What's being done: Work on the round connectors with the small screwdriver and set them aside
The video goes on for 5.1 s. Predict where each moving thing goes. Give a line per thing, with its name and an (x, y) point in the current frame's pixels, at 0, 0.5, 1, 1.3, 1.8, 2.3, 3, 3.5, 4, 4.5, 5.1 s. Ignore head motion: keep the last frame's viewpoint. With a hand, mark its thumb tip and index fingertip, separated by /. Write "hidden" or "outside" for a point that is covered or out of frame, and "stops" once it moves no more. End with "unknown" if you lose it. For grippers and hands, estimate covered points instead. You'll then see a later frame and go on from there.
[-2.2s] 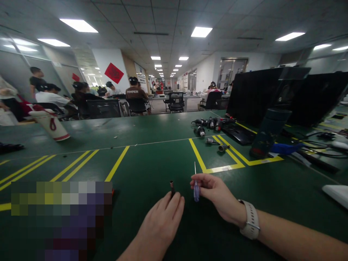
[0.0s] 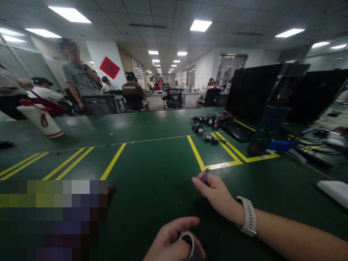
small purple-handled screwdriver: (201, 185) (202, 182) (200, 183) (202, 182) (200, 187) (203, 184) (201, 186) (209, 176) (223, 228) (198, 245) (199, 252)
round metal connector: (180, 224) (189, 242) (190, 243) (189, 244) (189, 243) (188, 242) (187, 241) (182, 218) (183, 219) (181, 220) (181, 221)
right hand: (192, 178)/(199, 188) (195, 173)/(199, 183) (193, 174)/(196, 185) (195, 172)/(198, 182) (190, 178)/(197, 190) (195, 177)/(201, 189) (194, 178)/(200, 190) (205, 165)/(209, 178) (209, 233)/(207, 241) outside outside

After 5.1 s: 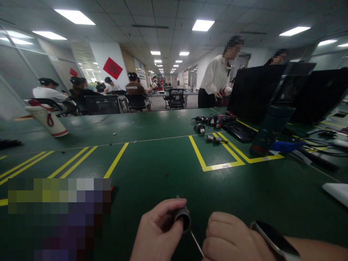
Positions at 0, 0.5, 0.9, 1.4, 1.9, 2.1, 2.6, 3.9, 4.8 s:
small purple-handled screwdriver: (201, 251) (201, 248) (201, 249) (201, 247) (201, 247) (201, 247) (199, 245) (200, 183) (209, 237)
round metal connector: (183, 220) (183, 221) (183, 221) (183, 221) (183, 220) (183, 220) (182, 222) (171, 198) (173, 206)
left hand: (187, 218)/(188, 204) (187, 218)/(189, 205) (187, 216)/(189, 205) (186, 215)/(189, 205) (186, 215)/(188, 203) (187, 215)/(189, 204) (185, 213)/(189, 204) (169, 197)/(172, 186) (177, 205)/(177, 192)
right hand: (192, 260)/outside outside outside (194, 258)/outside (192, 260)/outside (192, 256)/outside (199, 260)/outside (194, 173)/(198, 186) (193, 242)/(192, 241)

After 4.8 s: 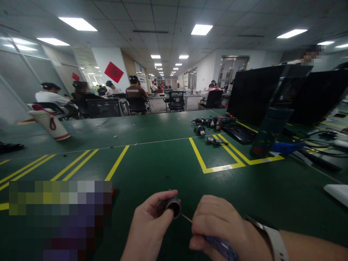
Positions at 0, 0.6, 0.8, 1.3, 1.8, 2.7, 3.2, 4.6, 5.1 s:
small purple-handled screwdriver: (209, 239) (219, 207) (193, 166) (182, 166) (181, 169) (188, 168) (189, 184) (206, 220) (207, 222)
round metal connector: (173, 208) (165, 200) (152, 184) (156, 173) (162, 171) (161, 176) (167, 182) (188, 207) (187, 206)
left hand: (178, 207)/(178, 194) (170, 198)/(170, 189) (150, 185)/(153, 176) (155, 176)/(154, 167) (161, 173)/(159, 165) (161, 177)/(161, 168) (169, 180)/(169, 172) (188, 202)/(195, 193) (186, 202)/(194, 193)
right hand: (193, 244)/(193, 244) (201, 208)/(201, 216) (188, 162)/(190, 170) (179, 161)/(176, 162) (177, 163)/(175, 168) (184, 164)/(182, 171) (180, 186)/(176, 191) (213, 234)/(209, 247) (212, 236)/(207, 245)

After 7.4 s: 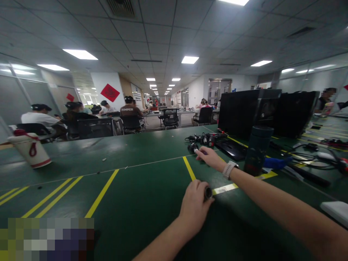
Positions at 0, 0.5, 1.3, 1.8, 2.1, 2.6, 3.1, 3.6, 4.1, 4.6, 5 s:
small purple-handled screwdriver: (201, 152) (189, 193) (184, 204) (188, 212) (184, 204) (188, 207) (189, 209) (184, 208) (184, 207) (188, 212) (184, 206)
round metal connector: (208, 192) (160, 198) (166, 208) stops
left hand: (209, 199)/(210, 190) (168, 198)/(165, 195) (172, 205)/(170, 210) stops
right hand: (195, 153)/(194, 152) (184, 196)/(185, 195) (184, 201)/(183, 207) (182, 215)/(181, 220) (187, 200)/(185, 205) (184, 210)/(183, 216) (185, 211)/(183, 218) (186, 205)/(185, 212) (186, 206)/(184, 213) (185, 213)/(184, 221) (187, 204)/(185, 210)

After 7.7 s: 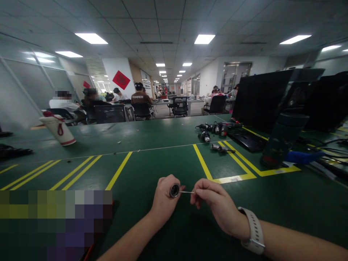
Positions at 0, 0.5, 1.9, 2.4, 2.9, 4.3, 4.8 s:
small purple-handled screwdriver: (195, 193) (195, 192) (195, 193) (196, 192) (195, 190) (202, 197) (197, 192)
round metal connector: (175, 191) (175, 191) (176, 192) (175, 190) (176, 191) (180, 195) (177, 191)
left hand: (182, 187)/(179, 194) (183, 188)/(179, 194) (185, 190)/(181, 195) (185, 189)/(180, 194) (187, 191)/(181, 195) (187, 195)/(185, 198) (185, 191)/(183, 194)
right hand: (196, 192)/(196, 198) (196, 192)/(197, 198) (196, 193)/(194, 200) (196, 192)/(195, 198) (197, 189)/(196, 195) (198, 197)/(199, 208) (199, 192)/(199, 200)

